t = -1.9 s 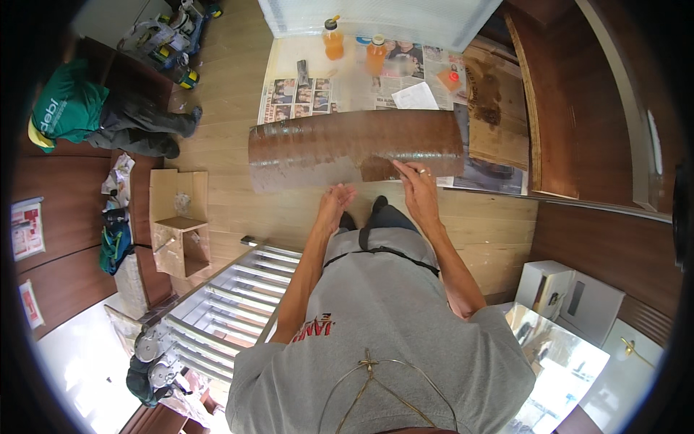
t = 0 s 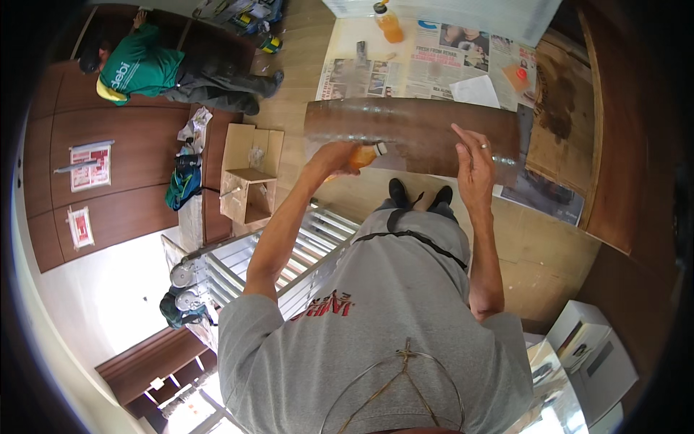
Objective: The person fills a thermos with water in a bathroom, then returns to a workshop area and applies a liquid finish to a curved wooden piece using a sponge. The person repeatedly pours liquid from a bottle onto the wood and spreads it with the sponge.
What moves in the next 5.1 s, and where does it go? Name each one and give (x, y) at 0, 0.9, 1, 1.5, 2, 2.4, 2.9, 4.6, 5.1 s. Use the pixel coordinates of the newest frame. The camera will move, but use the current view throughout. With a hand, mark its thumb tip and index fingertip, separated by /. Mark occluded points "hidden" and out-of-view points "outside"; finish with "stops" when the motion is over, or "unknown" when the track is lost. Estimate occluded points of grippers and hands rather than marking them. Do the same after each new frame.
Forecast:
open plastic bottle of amber liquid: (364, 155) (367, 150) (368, 149) (354, 149) (362, 147) (356, 141) (360, 83) (414, 56) (414, 56)
thin flat spreader pad: (460, 130) (448, 132) (449, 132) (449, 133) (428, 131) (390, 138) (407, 151) (404, 154) (400, 154)
left hand: (354, 175)/(359, 148) (352, 167)/(358, 144) (351, 168)/(357, 144) (339, 168)/(344, 144) (349, 168)/(360, 140) (354, 158)/(360, 137) (375, 95)/(372, 76) (363, 163)/(364, 162) (367, 164)/(363, 166)
right hand: (460, 145)/(454, 126) (454, 150)/(448, 130) (454, 151)/(448, 131) (454, 151)/(448, 133) (435, 148)/(426, 130) (399, 156)/(387, 137) (412, 165)/(405, 151) stops

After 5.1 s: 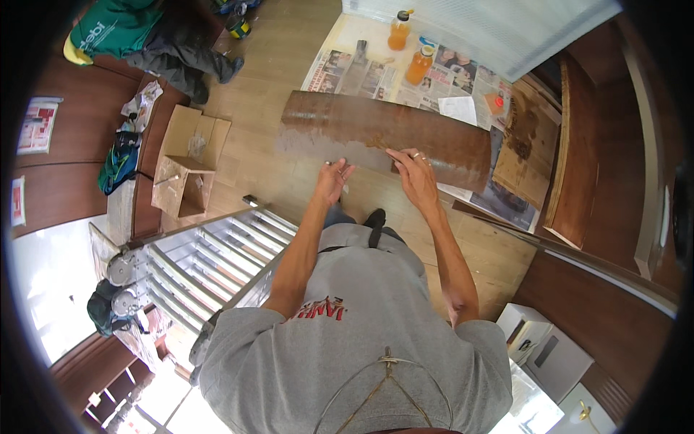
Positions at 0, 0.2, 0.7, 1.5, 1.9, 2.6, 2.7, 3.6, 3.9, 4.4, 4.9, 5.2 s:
thin flat spreader pad: (391, 152) (400, 147) (395, 134) (398, 183) (384, 152) (385, 176) (385, 178) (375, 162) (373, 176) (358, 140) (362, 178) (351, 142)
left hand: (341, 160)/(336, 162) (347, 165)/(348, 166) (358, 167)/(361, 172) (360, 166)/(366, 168) (359, 166)/(367, 165) (353, 157)/(364, 159) (353, 158)/(365, 159) (344, 164)/(352, 165) (343, 163)/(351, 164) (335, 168)/(351, 168) (333, 163)/(349, 165) (334, 165)/(343, 167)
right hand: (401, 164)/(392, 152) (404, 159)/(396, 146) (403, 144)/(395, 134) (414, 196)/(398, 181) (400, 158)/(385, 148) (398, 187)/(384, 177) (397, 189)/(383, 178) (390, 176)/(375, 165) (383, 188)/(370, 178) (371, 151)/(357, 143) (374, 188)/(361, 179) (366, 160)/(351, 148)

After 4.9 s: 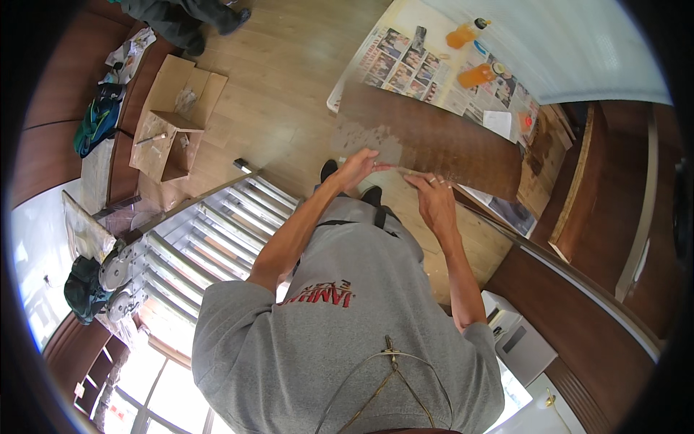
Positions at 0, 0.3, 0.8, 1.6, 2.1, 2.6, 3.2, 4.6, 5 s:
thin flat spreader pad: (411, 174) (409, 136) (403, 132) (390, 135) (394, 143) (389, 122) (384, 132) (362, 113) (358, 112)
left hand: (376, 151)/(390, 154) (375, 152)/(381, 155) (364, 144)/(379, 142) (363, 145)/(373, 142) (354, 136)/(371, 131) (356, 136)/(371, 133) (349, 135)/(369, 130) (352, 138)/(374, 132) (357, 140)/(375, 130)
right hand: (421, 186)/(410, 175) (420, 158)/(409, 143) (417, 148)/(406, 136) (404, 144)/(393, 132) (407, 155)/(393, 144) (405, 141)/(392, 129) (397, 145)/(383, 133) (368, 118)/(370, 110) (366, 115)/(364, 107)

